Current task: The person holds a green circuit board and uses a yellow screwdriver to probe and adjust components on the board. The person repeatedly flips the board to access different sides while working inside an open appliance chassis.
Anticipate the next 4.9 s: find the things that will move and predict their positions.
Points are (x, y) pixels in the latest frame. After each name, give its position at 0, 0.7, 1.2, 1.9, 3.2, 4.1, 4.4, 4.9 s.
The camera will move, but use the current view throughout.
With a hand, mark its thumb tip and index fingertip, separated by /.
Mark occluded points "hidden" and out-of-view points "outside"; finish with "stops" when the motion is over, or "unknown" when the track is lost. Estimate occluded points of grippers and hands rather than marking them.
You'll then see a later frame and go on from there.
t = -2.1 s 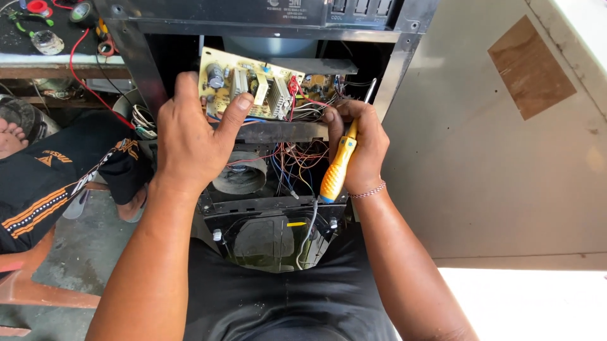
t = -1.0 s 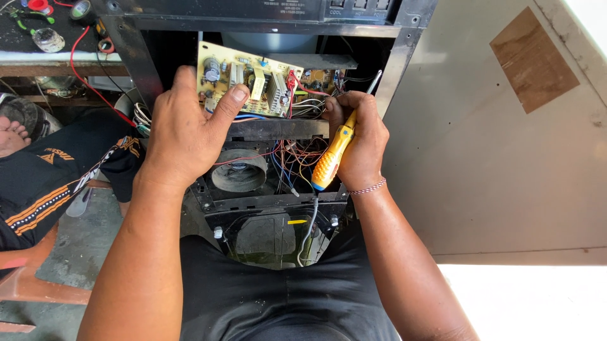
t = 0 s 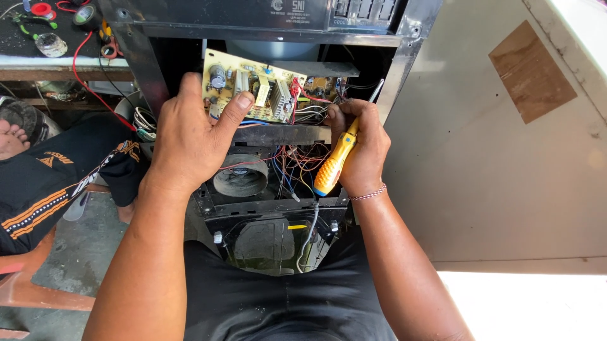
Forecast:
green and cream circuit board: (254, 88) (257, 92) (255, 108) (256, 105) (258, 106) (260, 120) (258, 129) (258, 147)
yellow screwdriver: (343, 147) (333, 155) (347, 152) (347, 145) (327, 140) (340, 155) (340, 169) (358, 163)
left hand: (247, 97)/(214, 100) (250, 106)/(214, 106) (251, 131)/(209, 95) (253, 127)/(218, 92) (257, 129)/(220, 99) (250, 139)/(230, 106) (254, 158)/(233, 109) (250, 175)/(240, 114)
right hand: (335, 110)/(343, 112) (307, 120)/(316, 102) (314, 116)/(319, 95) (305, 118)/(315, 86) (298, 110)/(303, 105) (301, 125)/(306, 120) (292, 149)/(303, 136) (320, 136)/(310, 126)

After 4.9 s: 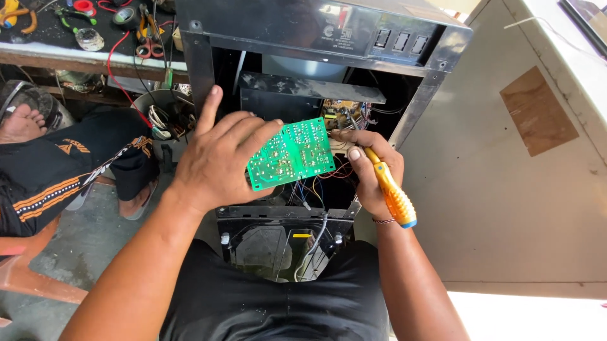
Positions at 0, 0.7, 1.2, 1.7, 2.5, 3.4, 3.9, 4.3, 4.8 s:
yellow screwdriver: (384, 177) (407, 176) (391, 211) (369, 216) (369, 218) (352, 221) (345, 216) (345, 213) (350, 209)
left hand: (277, 180)/(279, 122) (275, 163)/(255, 134) (275, 162)/(256, 135) (271, 158)/(255, 136) (271, 156)/(255, 136) (277, 162)/(256, 135) (278, 164)/(256, 134) stops
right hand: (352, 149)/(341, 139) (374, 146)/(370, 125) (360, 188)/(357, 176) (337, 189)/(337, 178) (337, 190)/(337, 178) (318, 191)/(320, 184) (309, 187)/(313, 179) (309, 184)/(312, 177) (312, 183)/(313, 177)

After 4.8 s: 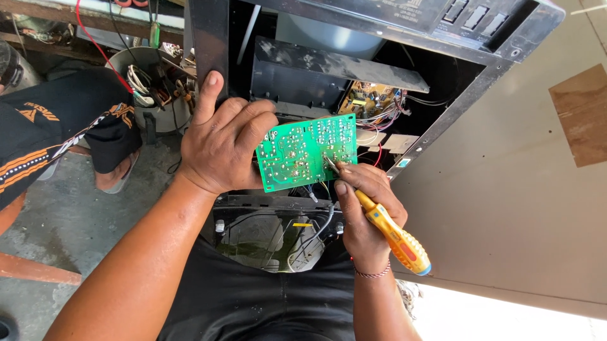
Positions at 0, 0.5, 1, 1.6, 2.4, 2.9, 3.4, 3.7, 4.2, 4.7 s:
yellow screwdriver: (383, 219) (384, 218) (389, 213) (398, 205) (399, 215) (402, 201) (405, 191) (404, 188) (406, 173) (409, 178)
right hand: (338, 184)/(341, 177) (339, 184)/(342, 178) (341, 180)/(342, 174) (339, 179)/(342, 170) (342, 183)/(345, 181) (340, 178)/(344, 170) (344, 176)/(347, 169) (344, 176)/(346, 169) (341, 170)/(344, 159) (345, 170)/(348, 160)

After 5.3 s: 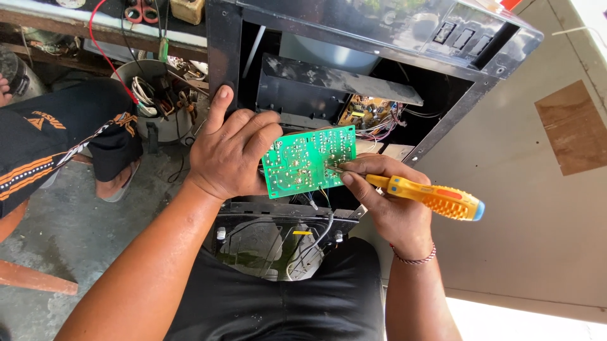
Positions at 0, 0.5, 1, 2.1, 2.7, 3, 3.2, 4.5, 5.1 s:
yellow screwdriver: (404, 188) (402, 191) (402, 194) (376, 224) (381, 220) (375, 221) (374, 220) (370, 218) (375, 219)
right hand: (345, 176)/(348, 172) (342, 180)/(346, 172) (341, 181)/(344, 172) (324, 196)/(326, 191) (327, 193)/(330, 188) (323, 194)/(326, 191) (323, 191)/(327, 187) (317, 189)/(320, 186) (325, 184)/(331, 179)

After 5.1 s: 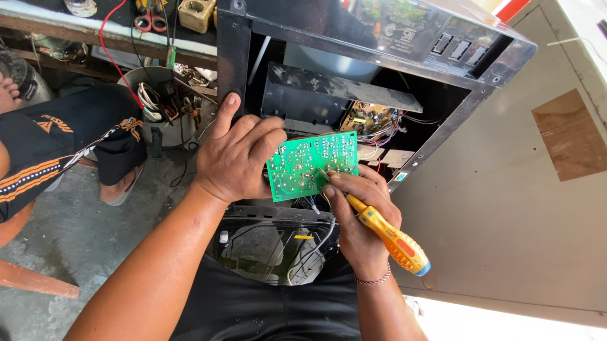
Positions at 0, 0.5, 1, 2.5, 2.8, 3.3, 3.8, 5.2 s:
yellow screwdriver: (376, 222) (372, 219) (372, 218) (366, 223) (363, 226) (359, 230) (360, 227) (365, 220)
right hand: (327, 188)/(333, 183) (324, 185)/(329, 181) (324, 188)/(329, 184) (319, 191)/(321, 183) (318, 194)/(320, 184) (315, 193)/(317, 187) (316, 192)/(318, 185) (317, 188)/(320, 181)

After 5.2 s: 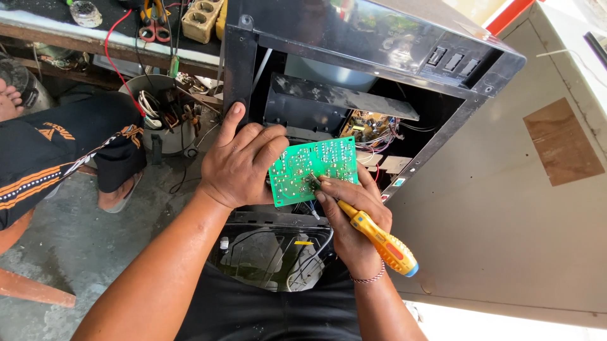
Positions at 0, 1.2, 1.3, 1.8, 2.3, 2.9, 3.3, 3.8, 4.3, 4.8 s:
yellow screwdriver: (365, 224) (360, 222) (369, 221) (366, 224) (370, 224) (377, 226) (373, 227) (371, 226) (373, 230) (376, 233)
right hand: (318, 193)/(322, 186) (311, 190)/(314, 186) (321, 188)/(324, 182) (318, 194)/(321, 187) (321, 195)/(324, 187) (326, 201)/(330, 195) (324, 201)/(327, 194) (323, 198)/(325, 191) (323, 204)/(326, 197) (325, 206)/(329, 201)

